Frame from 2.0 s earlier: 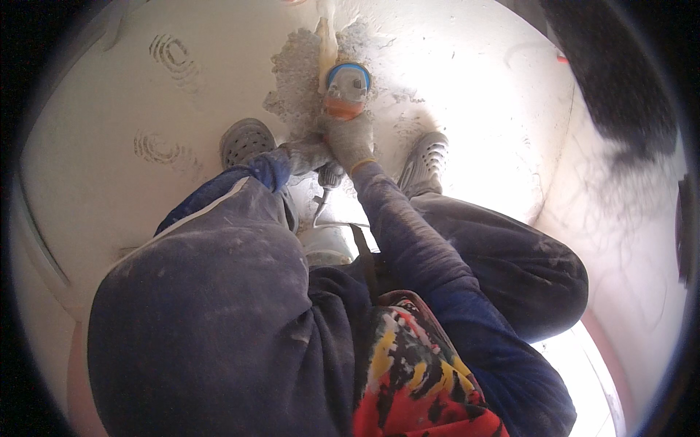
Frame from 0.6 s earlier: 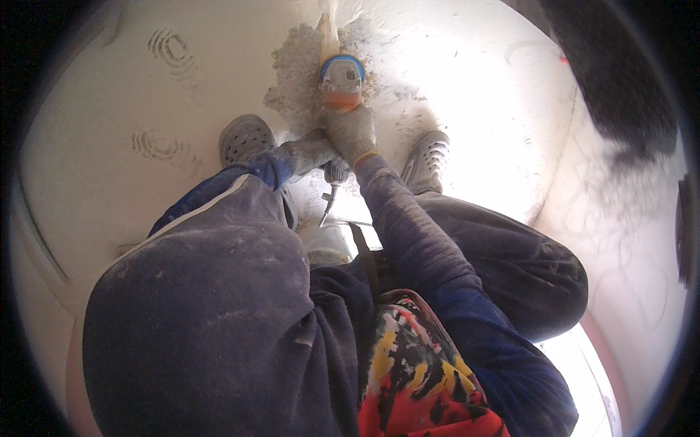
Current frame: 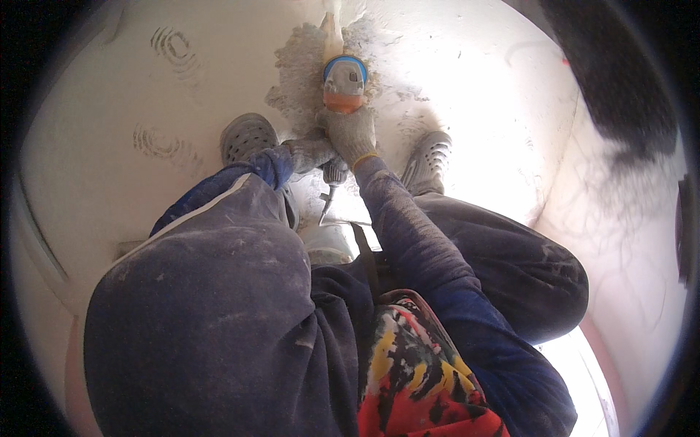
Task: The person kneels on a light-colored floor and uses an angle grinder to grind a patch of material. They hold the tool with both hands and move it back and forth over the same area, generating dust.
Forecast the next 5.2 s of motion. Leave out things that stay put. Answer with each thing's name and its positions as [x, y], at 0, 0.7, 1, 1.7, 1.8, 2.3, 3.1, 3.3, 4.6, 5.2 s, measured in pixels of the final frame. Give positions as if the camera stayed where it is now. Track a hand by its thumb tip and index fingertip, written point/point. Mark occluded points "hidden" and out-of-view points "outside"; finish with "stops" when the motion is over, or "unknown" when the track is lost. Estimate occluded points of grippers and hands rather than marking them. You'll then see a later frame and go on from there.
orange angle grinder with blue disc: [343, 103] [346, 107] [343, 109] [380, 97] [372, 98] [375, 65] [351, 55] [354, 57] [353, 55] [348, 58]
left hand: [350, 156]/[349, 151] [353, 161]/[352, 160] [351, 167]/[350, 164] [45, 162]/[55, 133] unknown
right hand: [325, 114]/[339, 112] [326, 122]/[338, 115] [327, 122]/[339, 118] [354, 105]/[363, 113] [347, 106]/[356, 114] [350, 70]/[356, 75] [329, 61]/[348, 72] [328, 62]/[344, 73] [328, 64]/[342, 74] [321, 74]/[340, 76]

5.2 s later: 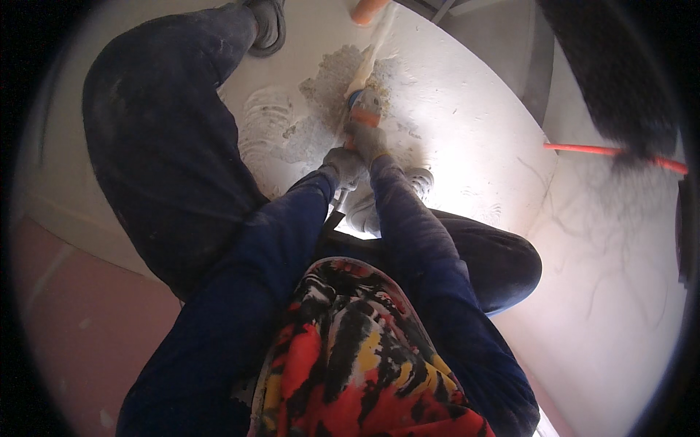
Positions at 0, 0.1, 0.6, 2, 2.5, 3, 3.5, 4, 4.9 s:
orange angle grinder with blue disc: [364, 118] [360, 120] [357, 117] [364, 115] [366, 118] [381, 121] [370, 119] [371, 121] [363, 125]
left hand: [345, 181]/[351, 174] [346, 181]/[351, 177] [346, 180]/[350, 177] [351, 180]/[355, 172] [351, 180]/[353, 177] [367, 181]/[371, 173] [357, 184]/[361, 175] [355, 183]/[359, 178] [353, 189]/[356, 185]
right hand: [345, 129]/[357, 130] [344, 129]/[355, 132] [342, 130]/[351, 128] [345, 124]/[358, 127] [347, 129]/[358, 131] [364, 125]/[370, 133] [355, 127]/[361, 133] [356, 128]/[363, 135] [347, 135]/[358, 138]

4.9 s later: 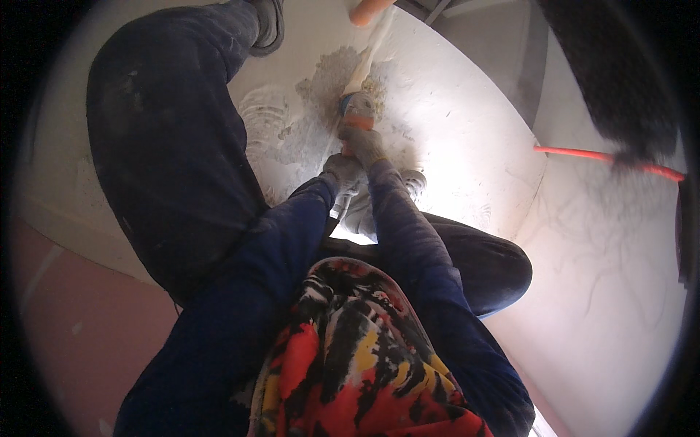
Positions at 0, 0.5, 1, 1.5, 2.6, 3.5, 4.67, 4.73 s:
orange angle grinder with blue disc: [357, 121] [360, 118] [361, 117] [377, 124] [365, 109] [367, 108] [363, 110] [359, 110]
left hand: [347, 185]/[349, 181] [347, 180]/[350, 176] [349, 180]/[352, 170] [365, 179]/[365, 172] [347, 172]/[356, 164] stops
right hand: [341, 132]/[352, 135] [345, 127]/[354, 130] [344, 128]/[354, 130] [358, 134]/[370, 136] [348, 116]/[358, 121] [348, 114]/[361, 118] [346, 118]/[356, 121] [345, 119]/[354, 121]

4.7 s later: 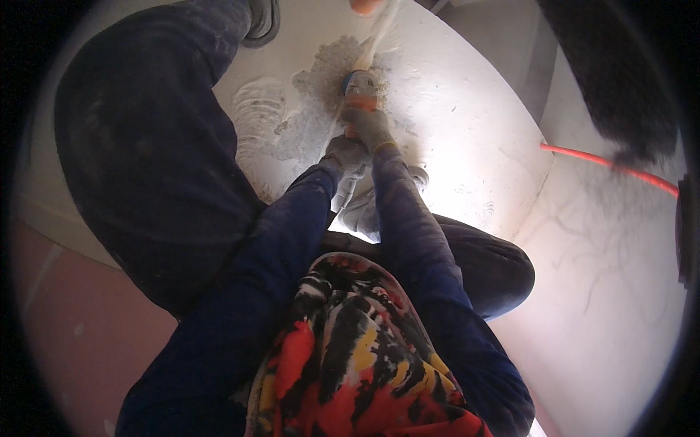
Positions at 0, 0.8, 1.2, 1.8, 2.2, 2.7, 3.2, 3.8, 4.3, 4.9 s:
orange angle grinder with blue disc: [360, 104] [372, 109] [368, 109] [366, 101] [366, 105] [369, 105] [365, 100] [401, 101] [393, 113] [378, 119]
left hand: [351, 168]/[355, 160] [364, 169]/[362, 158] [356, 170]/[360, 161] [354, 166]/[357, 158] [354, 167]/[356, 159] [355, 167]/[360, 157] [359, 158]/[363, 150] [378, 161]/[376, 157] [385, 167]/[378, 158] [378, 167]/[373, 158]
right hand: [345, 113]/[354, 115] [357, 115]/[366, 121] [353, 116]/[363, 123] [349, 110]/[362, 115] [351, 111]/[362, 117] [349, 116]/[362, 116] [348, 109]/[362, 113] [379, 106]/[389, 110] [373, 122]/[383, 125] [359, 125]/[366, 123]

